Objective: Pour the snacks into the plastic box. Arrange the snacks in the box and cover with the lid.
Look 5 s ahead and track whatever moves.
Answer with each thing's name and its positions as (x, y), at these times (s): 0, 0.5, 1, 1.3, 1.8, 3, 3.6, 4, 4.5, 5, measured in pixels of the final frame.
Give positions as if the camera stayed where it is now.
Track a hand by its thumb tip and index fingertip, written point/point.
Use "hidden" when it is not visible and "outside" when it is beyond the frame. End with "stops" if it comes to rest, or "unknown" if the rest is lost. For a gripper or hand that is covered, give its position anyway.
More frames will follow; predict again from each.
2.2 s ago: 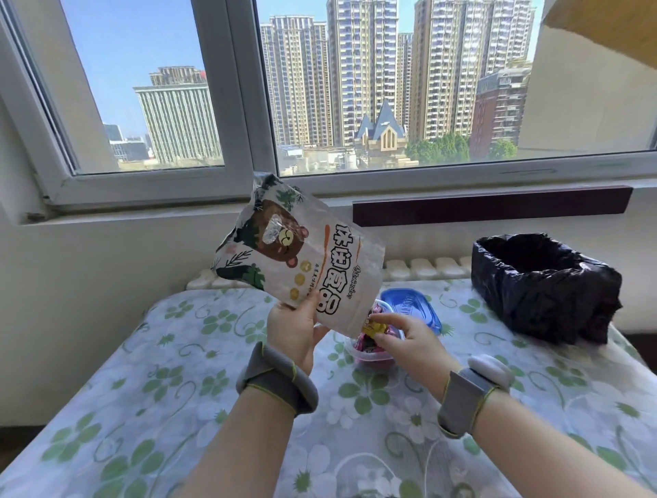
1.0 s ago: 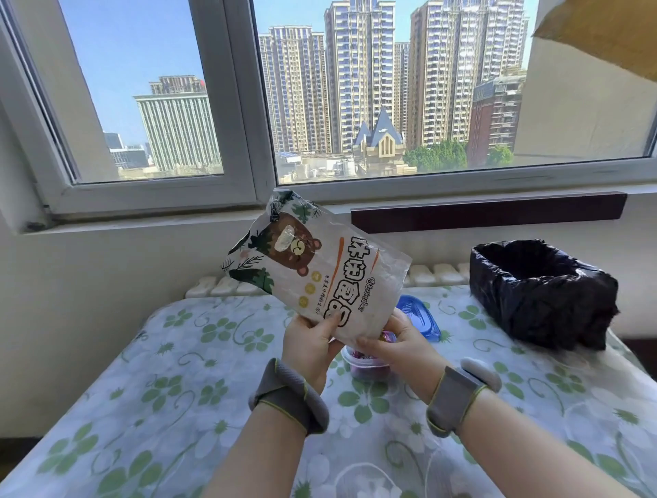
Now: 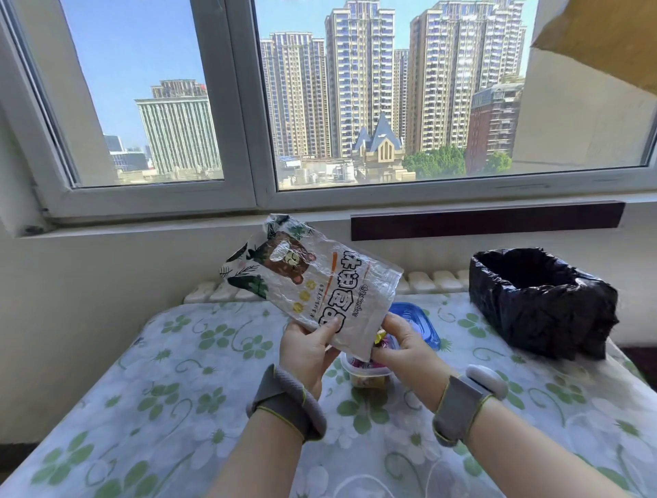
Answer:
white snack bag with bear print: (314, 281) (311, 281) (284, 292) (289, 317) (290, 322) (297, 334) stops
clear plastic box: (369, 370) (369, 370) (369, 370) (369, 370) (383, 372) (401, 424) stops
colorful wrapped snacks: (376, 349) (379, 348) (369, 341) (369, 343) (382, 355) (386, 372) (391, 370) (388, 375) (384, 374) (383, 376)
left hand: (337, 319)/(330, 313) (334, 318)/(328, 306) (316, 319)/(311, 323) (315, 321)/(319, 320) (327, 331)/(336, 326) (369, 373)/(368, 357) (375, 365)/(363, 351) (375, 354)/(352, 373) (377, 369)/(366, 368) (370, 366)/(365, 353)
right hand: (359, 354)/(353, 319) (364, 349)/(372, 335) (369, 346)/(380, 352) (381, 348)/(379, 337) (408, 354)/(400, 338) (388, 345)/(393, 355) (396, 345)/(404, 355) (395, 359)/(404, 371) (391, 372)/(402, 376) (390, 383)/(396, 375)

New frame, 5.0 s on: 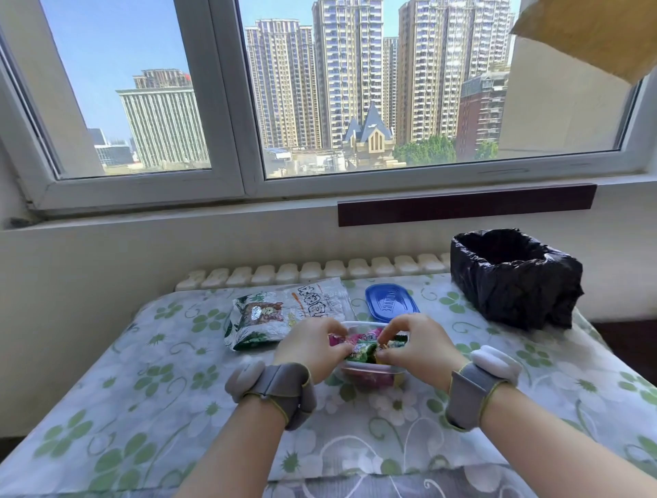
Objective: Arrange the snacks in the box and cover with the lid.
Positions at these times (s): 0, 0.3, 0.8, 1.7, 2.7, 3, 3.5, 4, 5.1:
left hand: (354, 339)/(350, 328) (350, 331)/(340, 341) (370, 344)/(351, 323) (375, 354)/(363, 328) (373, 365)/(372, 336) (364, 362)/(349, 320) (371, 370)/(361, 323) (356, 372)/(358, 369) (376, 315)/(373, 306)
right hand: (373, 353)/(378, 345) (384, 335)/(385, 340) (367, 344)/(379, 339) (391, 334)/(393, 334) (385, 336)/(374, 326) (371, 340)/(368, 327) (372, 342)/(357, 326) (360, 360)/(348, 336) (381, 312)/(385, 291)

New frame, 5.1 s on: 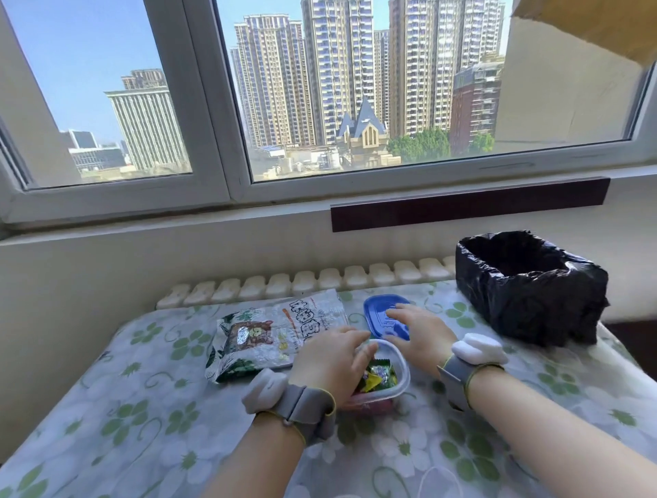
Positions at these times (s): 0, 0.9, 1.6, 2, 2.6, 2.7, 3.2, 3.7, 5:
clear plastic box: (375, 382) (375, 382) (362, 397) (362, 390) (377, 404) stops
blue plastic lid: (387, 315) (392, 307) (393, 311) (387, 302) (380, 320) (380, 321) (383, 322) (379, 322) (379, 328)
left hand: (376, 340)/(371, 326) (356, 330)/(353, 309) (370, 409)/(331, 328) (364, 399)/(341, 332) (384, 403)/(365, 349) (394, 410)/(380, 359) (399, 405)/(387, 364) (384, 395)/(371, 361) (355, 388)/(340, 362)
right hand: (381, 332)/(385, 306) (405, 297)/(406, 297) (417, 282)/(406, 294) (428, 282)/(414, 294) (419, 298)/(408, 307) (420, 299)/(408, 308) (424, 299)/(411, 312) (421, 302)/(407, 313) (417, 304)/(411, 315)

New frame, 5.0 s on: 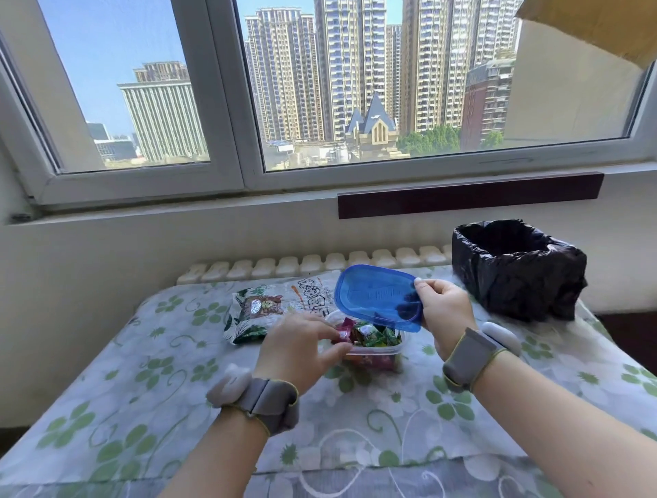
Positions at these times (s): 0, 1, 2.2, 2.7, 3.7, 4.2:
clear plastic box: (369, 345) (363, 353) (369, 360) (369, 360) (371, 361) (371, 352)
blue plastic lid: (379, 298) (369, 323) (370, 329) (369, 330) (371, 332) (369, 326)
left hand: (355, 343)/(343, 326) (360, 345)/(339, 303) (341, 317)/(341, 295) (339, 316)/(341, 294) (343, 320)/(341, 297) (368, 339)/(336, 297)
right hand: (413, 278)/(407, 287) (404, 303)/(400, 314) (401, 305)/(396, 313) (400, 305)/(399, 312) (400, 308)/(397, 316) (391, 299)/(390, 307)

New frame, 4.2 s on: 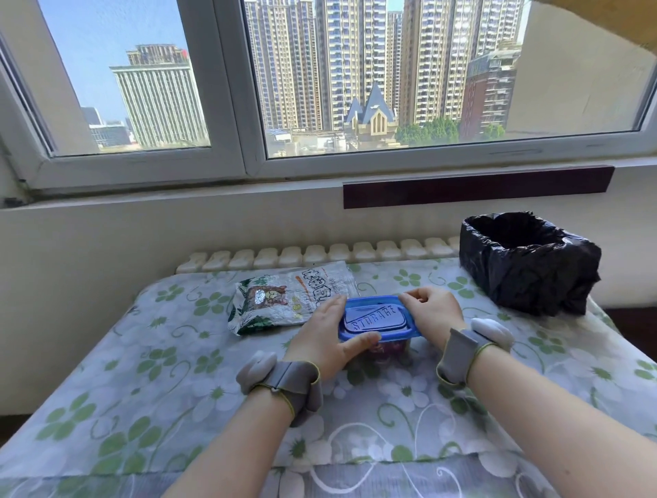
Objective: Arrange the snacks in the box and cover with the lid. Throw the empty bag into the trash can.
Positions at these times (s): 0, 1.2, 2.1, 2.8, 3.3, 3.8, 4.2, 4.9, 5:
white snack bag with bear print: (289, 296) (284, 285) (362, 221) (379, 276) (393, 269) (450, 224) (529, 191) (538, 210) (535, 214)
left hand: (378, 331)/(344, 289) (296, 296)/(301, 290) (313, 206)/(316, 206) (308, 261)/(316, 255) (343, 263)/(349, 244) (403, 222)/(381, 197) (477, 247)/(453, 219) (523, 262)/(514, 248) (523, 261)/(514, 252)
right hand: (400, 291)/(399, 299) (400, 290)/(401, 301) (403, 228)/(403, 230) (432, 270)/(432, 261) (449, 237)/(431, 240) (481, 237)/(485, 223) (546, 207)/(564, 192) (570, 208)/(549, 195) (569, 213)/(543, 205)

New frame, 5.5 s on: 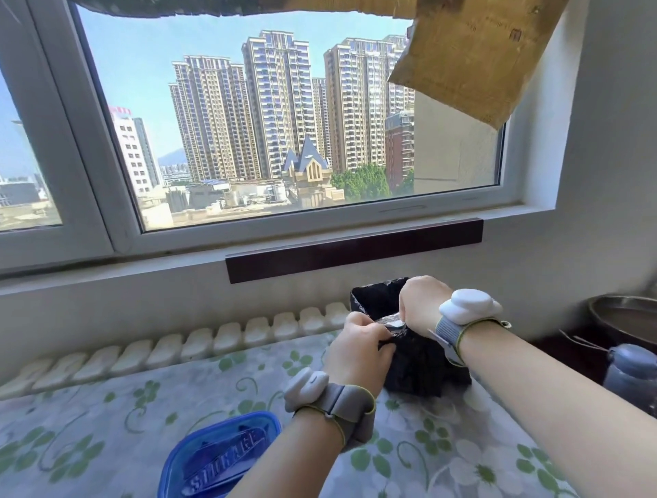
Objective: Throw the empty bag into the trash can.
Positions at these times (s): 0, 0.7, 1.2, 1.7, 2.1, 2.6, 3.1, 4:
clear plastic box: (218, 474) (218, 474) (218, 474) (218, 474) (218, 474) outside (222, 467) (229, 389)
blue plastic lid: (218, 457) (218, 457) (218, 457) (218, 457) (218, 457) (215, 473) (210, 439) (224, 366)
left hand: (394, 343)/(391, 335) (395, 342)/(394, 337) (386, 337)/(382, 322) (335, 347)/(336, 330) (261, 390)/(261, 368) outside/(195, 415) (211, 472)/(198, 394) (223, 387)/(209, 360)
right hand: (416, 304)/(404, 308) (385, 328)/(389, 337) (384, 309)/(403, 328) (335, 319)/(354, 342) (283, 376)/(295, 389) outside/(238, 417) (227, 466)/(239, 394) (233, 384)/(245, 350)

